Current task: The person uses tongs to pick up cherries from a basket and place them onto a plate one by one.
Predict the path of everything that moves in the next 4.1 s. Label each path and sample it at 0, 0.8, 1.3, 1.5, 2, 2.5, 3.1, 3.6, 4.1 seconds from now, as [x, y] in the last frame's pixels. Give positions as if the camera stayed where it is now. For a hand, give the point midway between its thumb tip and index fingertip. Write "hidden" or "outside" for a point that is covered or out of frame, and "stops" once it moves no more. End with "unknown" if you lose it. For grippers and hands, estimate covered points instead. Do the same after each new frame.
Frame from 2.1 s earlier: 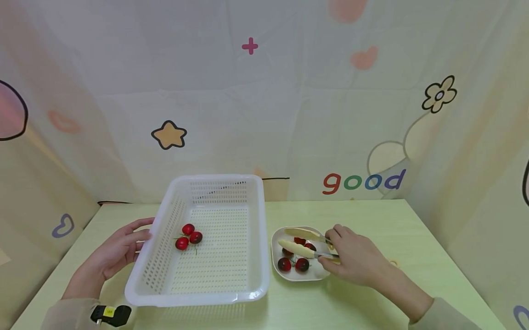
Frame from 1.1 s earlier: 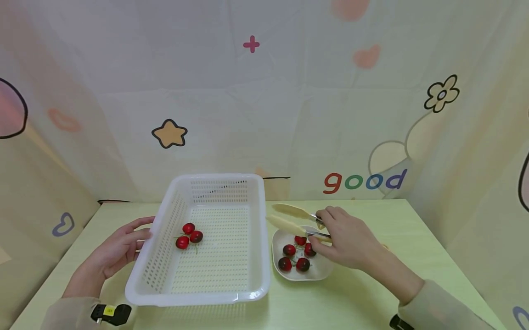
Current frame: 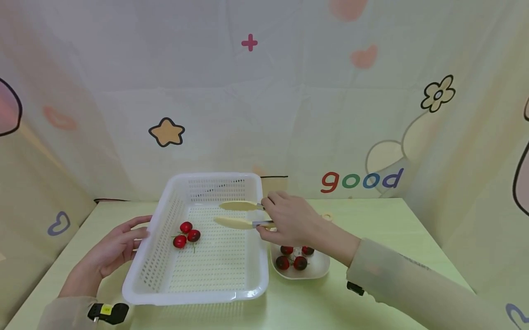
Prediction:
cream-tipped metal tongs: [264, 215] [238, 222] [230, 227] [228, 229] [227, 231] [228, 230] [232, 232] [240, 236] [245, 236]
red cherry: [193, 236] [193, 236] [193, 236] [193, 236] [194, 234] [195, 234] [200, 238] [205, 242] [206, 242]
right hand: [267, 215] [243, 220] [236, 225] [233, 226] [232, 228] [233, 227] [238, 230] [245, 234] [249, 233]

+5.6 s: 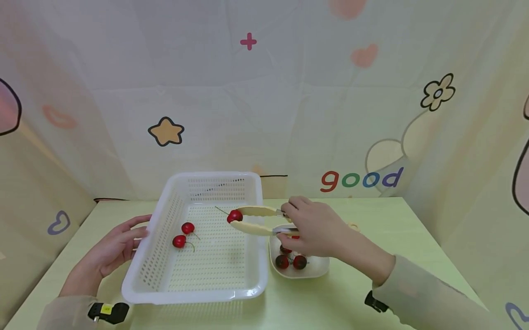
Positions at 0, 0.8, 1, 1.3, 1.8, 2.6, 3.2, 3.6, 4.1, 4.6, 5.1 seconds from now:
cream-tipped metal tongs: [285, 223] [314, 227] [322, 230] [331, 235] [344, 243] [356, 252] [357, 256] [356, 255] [343, 250] [338, 244] [337, 236]
red cherry: [235, 216] [266, 214] [272, 217] [283, 221] [296, 230] [309, 244] [310, 251] [310, 259] stops
right hand: [284, 222] [310, 226] [315, 229] [324, 233] [337, 240] [348, 250] [351, 255] [350, 255] [339, 248] [335, 242] [332, 234]

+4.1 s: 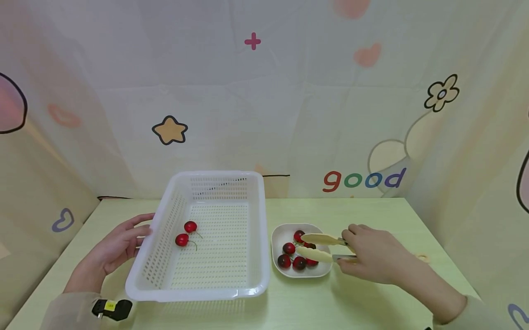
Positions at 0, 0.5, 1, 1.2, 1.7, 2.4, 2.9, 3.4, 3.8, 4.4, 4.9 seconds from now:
cream-tipped metal tongs: [345, 250] [340, 244] [339, 236] [336, 230] [329, 221] [302, 210] [281, 210] [257, 209] [239, 216] [228, 221] [226, 224]
right hand: [341, 248] [337, 242] [334, 234] [332, 229] [324, 220] [301, 210] [281, 211] [259, 210] [243, 216] [234, 221] [231, 224]

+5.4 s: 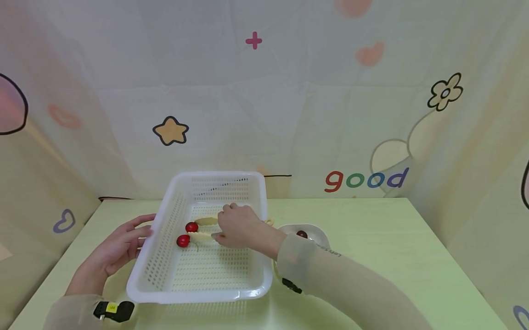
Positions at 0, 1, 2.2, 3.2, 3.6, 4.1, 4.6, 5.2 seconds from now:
cream-tipped metal tongs: [225, 228] [226, 223] [250, 211] [302, 222] [321, 231] [331, 242] stops
red cherry: [192, 227] [188, 219] [203, 200] [256, 201] [275, 206] [287, 220] [286, 239] [286, 240]
right hand: [229, 227] [229, 222] [251, 211] [299, 221] [316, 228] [325, 238] stops

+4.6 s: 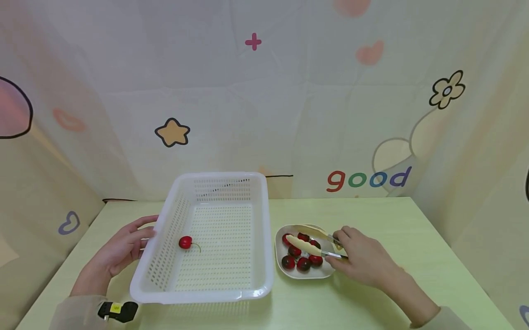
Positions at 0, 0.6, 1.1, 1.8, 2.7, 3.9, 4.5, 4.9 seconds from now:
cream-tipped metal tongs: [334, 247] [332, 245] [325, 236] [307, 221] [261, 220] [226, 235] stops
right hand: [328, 244] [326, 241] [320, 232] [305, 221] [264, 220] [230, 234] stops

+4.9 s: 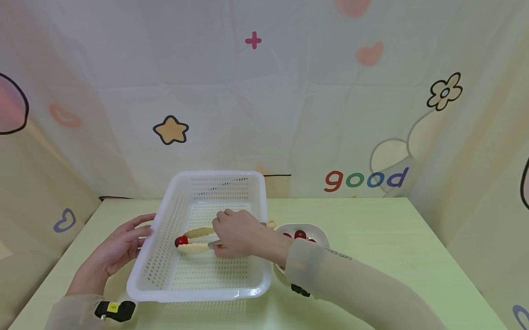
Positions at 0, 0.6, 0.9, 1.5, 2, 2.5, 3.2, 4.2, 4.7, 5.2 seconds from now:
cream-tipped metal tongs: [222, 237] [223, 236] [231, 231] [252, 221] [274, 216] [294, 217] [321, 226] [335, 241] [333, 244] [336, 240]
red cherry: [181, 241] [179, 239] [186, 233] [204, 218] [222, 210] [242, 208] [270, 212] [288, 235] stops
right hand: [227, 234] [228, 232] [235, 228] [255, 219] [274, 215] [292, 216] [316, 224] [330, 237] [328, 240] [331, 237]

